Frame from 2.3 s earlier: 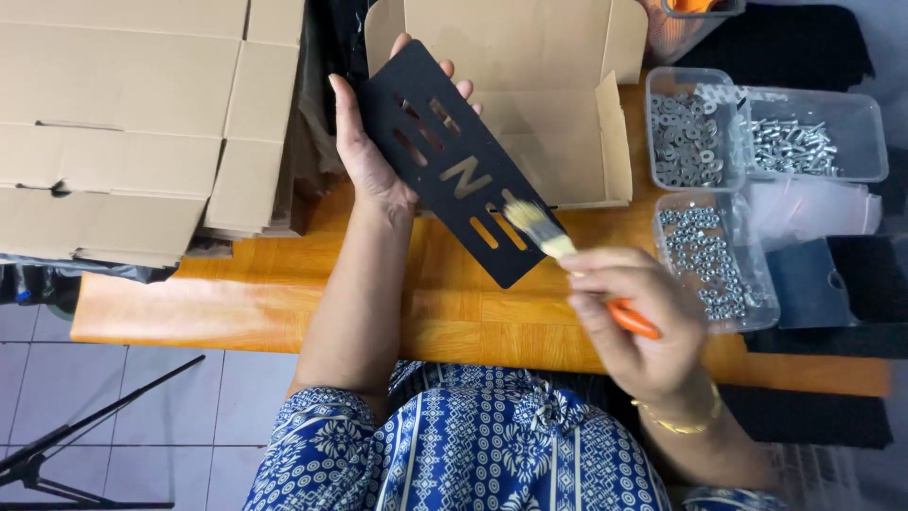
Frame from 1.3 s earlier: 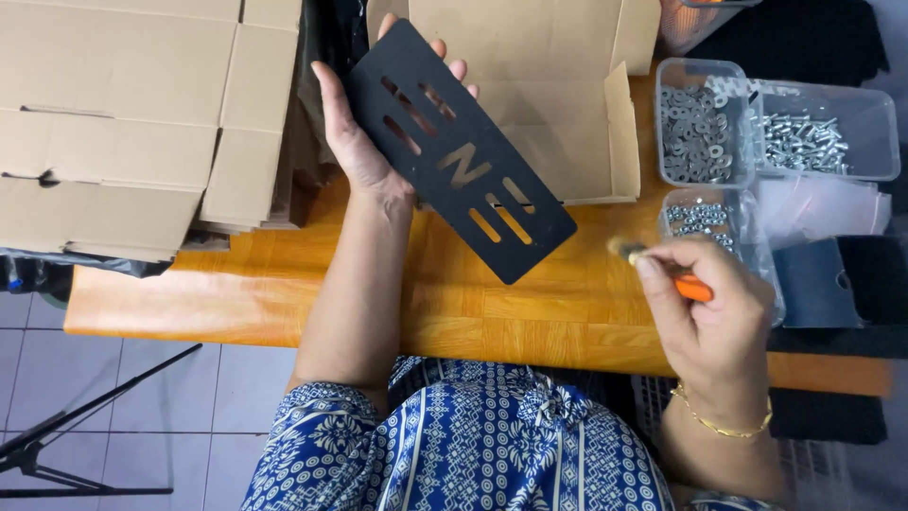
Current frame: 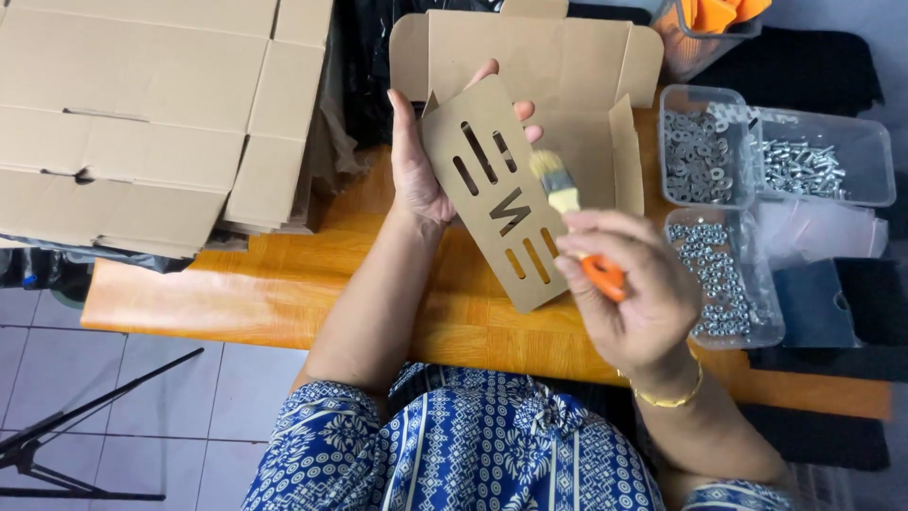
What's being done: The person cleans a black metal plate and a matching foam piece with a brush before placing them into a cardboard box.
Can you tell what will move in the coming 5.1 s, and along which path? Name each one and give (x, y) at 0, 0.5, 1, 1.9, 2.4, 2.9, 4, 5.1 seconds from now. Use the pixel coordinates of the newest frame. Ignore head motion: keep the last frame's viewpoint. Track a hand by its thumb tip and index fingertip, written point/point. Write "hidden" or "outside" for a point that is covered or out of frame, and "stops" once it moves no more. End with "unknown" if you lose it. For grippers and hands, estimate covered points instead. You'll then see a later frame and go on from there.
paintbrush with orange-tipped handle: (577, 221) (571, 307) (550, 218) (581, 237) (537, 197) (485, 245) (572, 145) (543, 262)
left hand: (393, 96)/(493, 71) (379, 97)/(483, 64) (378, 97)/(481, 63) (382, 98)/(483, 65) (376, 101)/(487, 66) (371, 99)/(486, 65) (381, 100)/(489, 64) (383, 91)/(483, 63)
right hand: (555, 259)/(564, 241) (598, 327)/(587, 305) (559, 269)/(555, 254) (584, 277)/(589, 259) (531, 249)/(540, 227) (491, 265)/(491, 247) (578, 170)/(583, 156) (553, 303)/(549, 282)

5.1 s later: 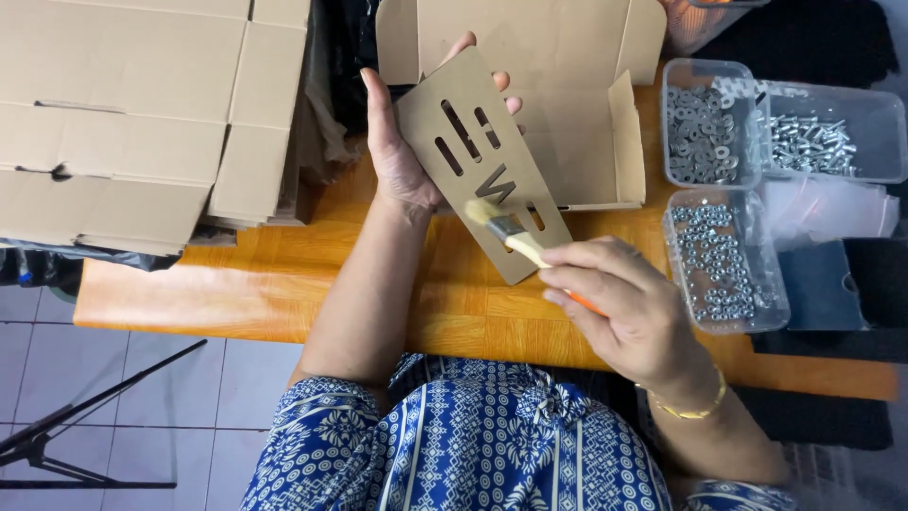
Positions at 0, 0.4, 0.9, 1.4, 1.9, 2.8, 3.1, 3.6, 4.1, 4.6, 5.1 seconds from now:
black slotted plate with N cutout and tan back: (487, 168) (481, 166) (477, 167) (473, 162) (468, 161) (470, 176) (461, 170) (461, 170) (461, 169) (459, 169) (461, 160)
paintbrush with orange-tipped handle: (536, 254) (550, 295) (663, 270) (587, 236) (614, 280) (558, 273) (616, 264) (512, 188) (549, 227) (549, 315) (498, 283)
left hand: (363, 77)/(470, 43) (360, 74)/(468, 41) (327, 77)/(435, 35) (326, 72)/(434, 35) (373, 90)/(437, 36) (380, 92)/(505, 79) (354, 88)/(493, 63) (355, 87)/(478, 78) (352, 92)/(492, 66) (354, 95)/(493, 67) (349, 91)/(487, 59)
right hand: (547, 296)/(542, 276) (565, 326)/(561, 305) (679, 251)/(657, 245) (540, 233)/(596, 254) (519, 245)/(529, 247) (557, 263)/(546, 254) (616, 255)/(615, 232) (527, 247)/(523, 224) (563, 276)/(565, 252) (572, 344)/(542, 322) (518, 331)/(494, 314)

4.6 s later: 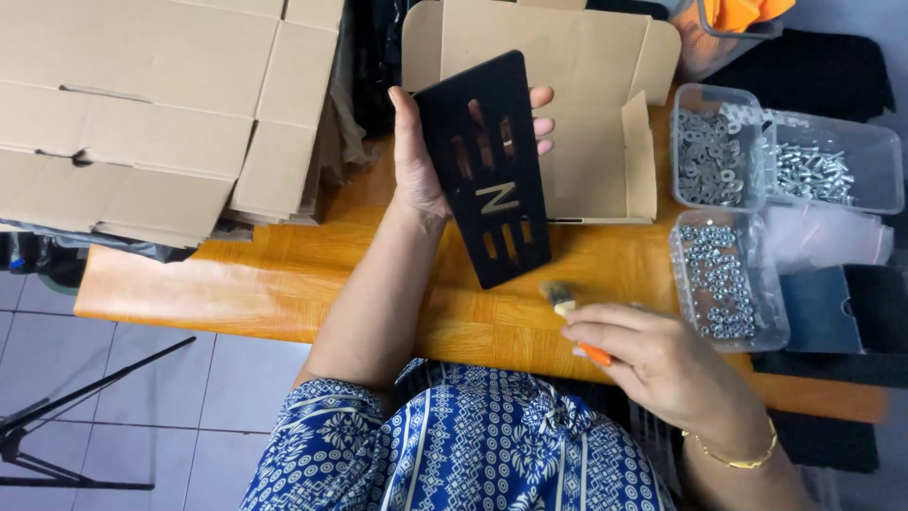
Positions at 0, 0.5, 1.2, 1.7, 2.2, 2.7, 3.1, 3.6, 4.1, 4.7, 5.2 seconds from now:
black slotted plate with N cutout and tan back: (488, 173) (489, 164) (475, 174) (523, 178) (568, 125) (552, 175) (542, 187) (534, 200) stops
paintbrush with orange-tipped handle: (576, 321) (518, 286) (757, 318) (772, 275) stops
left hand: (392, 93)/(527, 74) (389, 89)/(523, 67) (342, 111)/(447, 56) (361, 136)/(422, 54) (445, 108)/(429, 65) (479, 186)/(465, 145) (550, 234)/(489, 166) (488, 248)/(489, 175) (498, 234)/(501, 174) (517, 248)/(517, 155) (518, 267)/(534, 165)
right hand: (591, 351)/(563, 329) (537, 336)/(516, 319) (739, 345)/(759, 330) (638, 228)/(678, 141) (647, 135)/(641, 126) (621, 157)/(611, 137) (587, 182)/(584, 158) (576, 216)/(577, 180) (568, 215)/(576, 175) (561, 217)/(565, 171) (549, 195)/(556, 168)

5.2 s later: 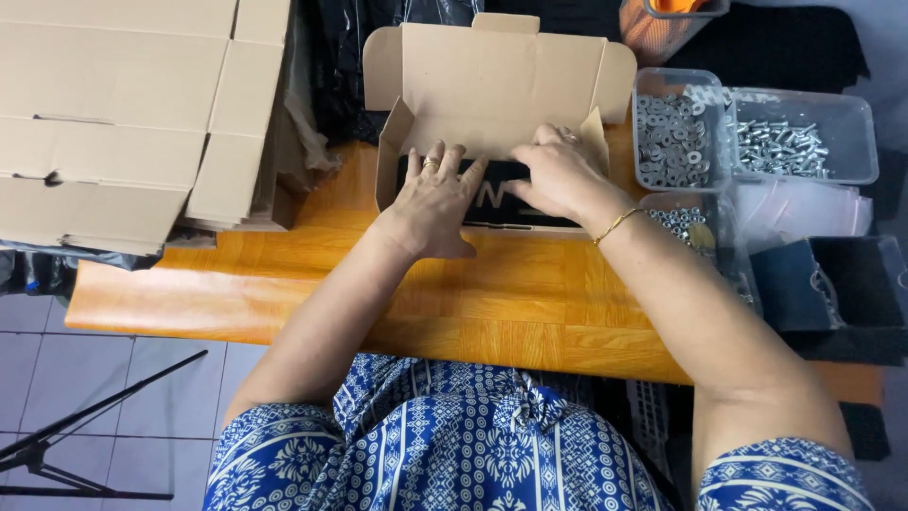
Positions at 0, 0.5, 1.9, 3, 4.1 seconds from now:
left hand: (473, 260)/(483, 159) (473, 250)/(484, 162) (510, 122)/(463, 50) (528, 127)/(530, 125) (530, 133)/(529, 130)
right hand: (507, 188)/(514, 162) (501, 195)/(507, 173) (758, 94)/(751, 66) (715, 46)/(719, 54) (708, 27)/(708, 40)

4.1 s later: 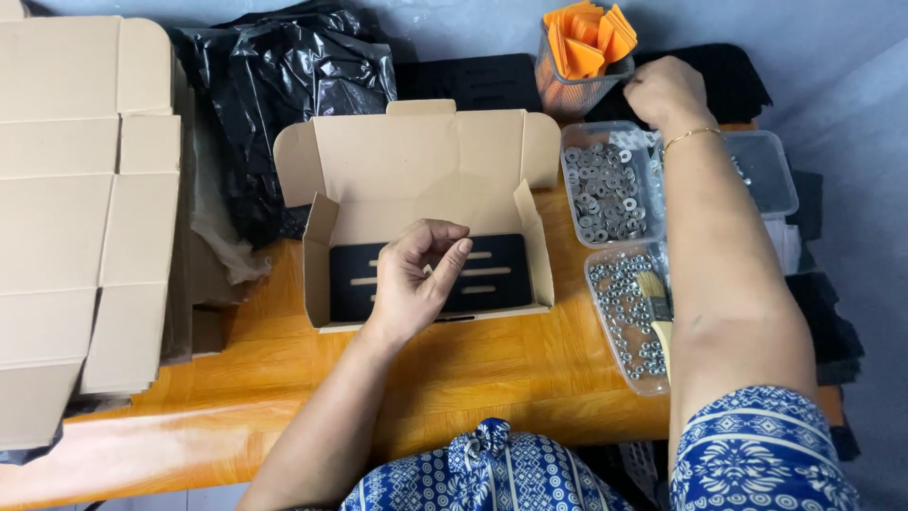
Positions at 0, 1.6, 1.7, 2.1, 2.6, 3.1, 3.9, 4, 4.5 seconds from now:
paintbrush with orange-tipped handle: (663, 334) (663, 334) (663, 334) (663, 334) (663, 334) (675, 353) (531, 396) (450, 407) (547, 414)
black rectangular foam piece: (695, 85) hidden (744, 58) (644, 234) (532, 406) (459, 394) stops
left hand: (465, 244)/(464, 238) (473, 250)/(468, 242) (471, 251)/(466, 244) (474, 284)/(496, 258) (456, 349)/(460, 345) (370, 384)/(372, 355) (387, 368)/(377, 349) (390, 363)/(380, 345) (392, 361)/(382, 341)

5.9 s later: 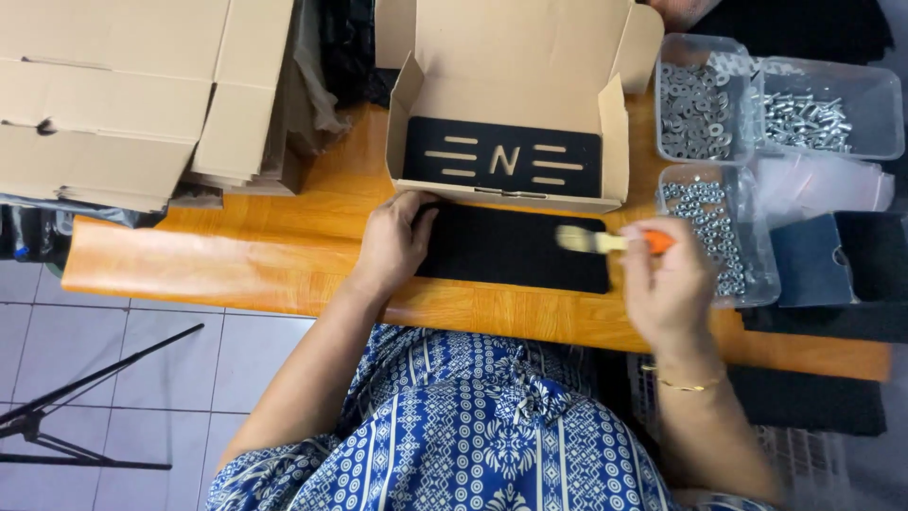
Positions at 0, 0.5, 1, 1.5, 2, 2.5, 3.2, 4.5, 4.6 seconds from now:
paintbrush with orange-tipped handle: (614, 241) (460, 272) (435, 233) (568, 263) (527, 287) (599, 299) (596, 257) (674, 255) (607, 260)
left hand: (436, 210)/(437, 202) (427, 193)/(429, 209) (417, 194)/(420, 212) (430, 201)/(425, 206) (483, 242)/(476, 215) (493, 300)/(485, 221) (482, 288)/(479, 235) (463, 277)/(484, 230) (462, 278)/(483, 232)
right hand: (634, 233)/(636, 229) (469, 270)/(463, 265) (456, 240)/(455, 235) (582, 266)/(581, 263) (537, 291)/(528, 278) (617, 293)/(614, 292) (601, 247)/(602, 245) (680, 243)/(678, 242) (595, 263)/(593, 262)

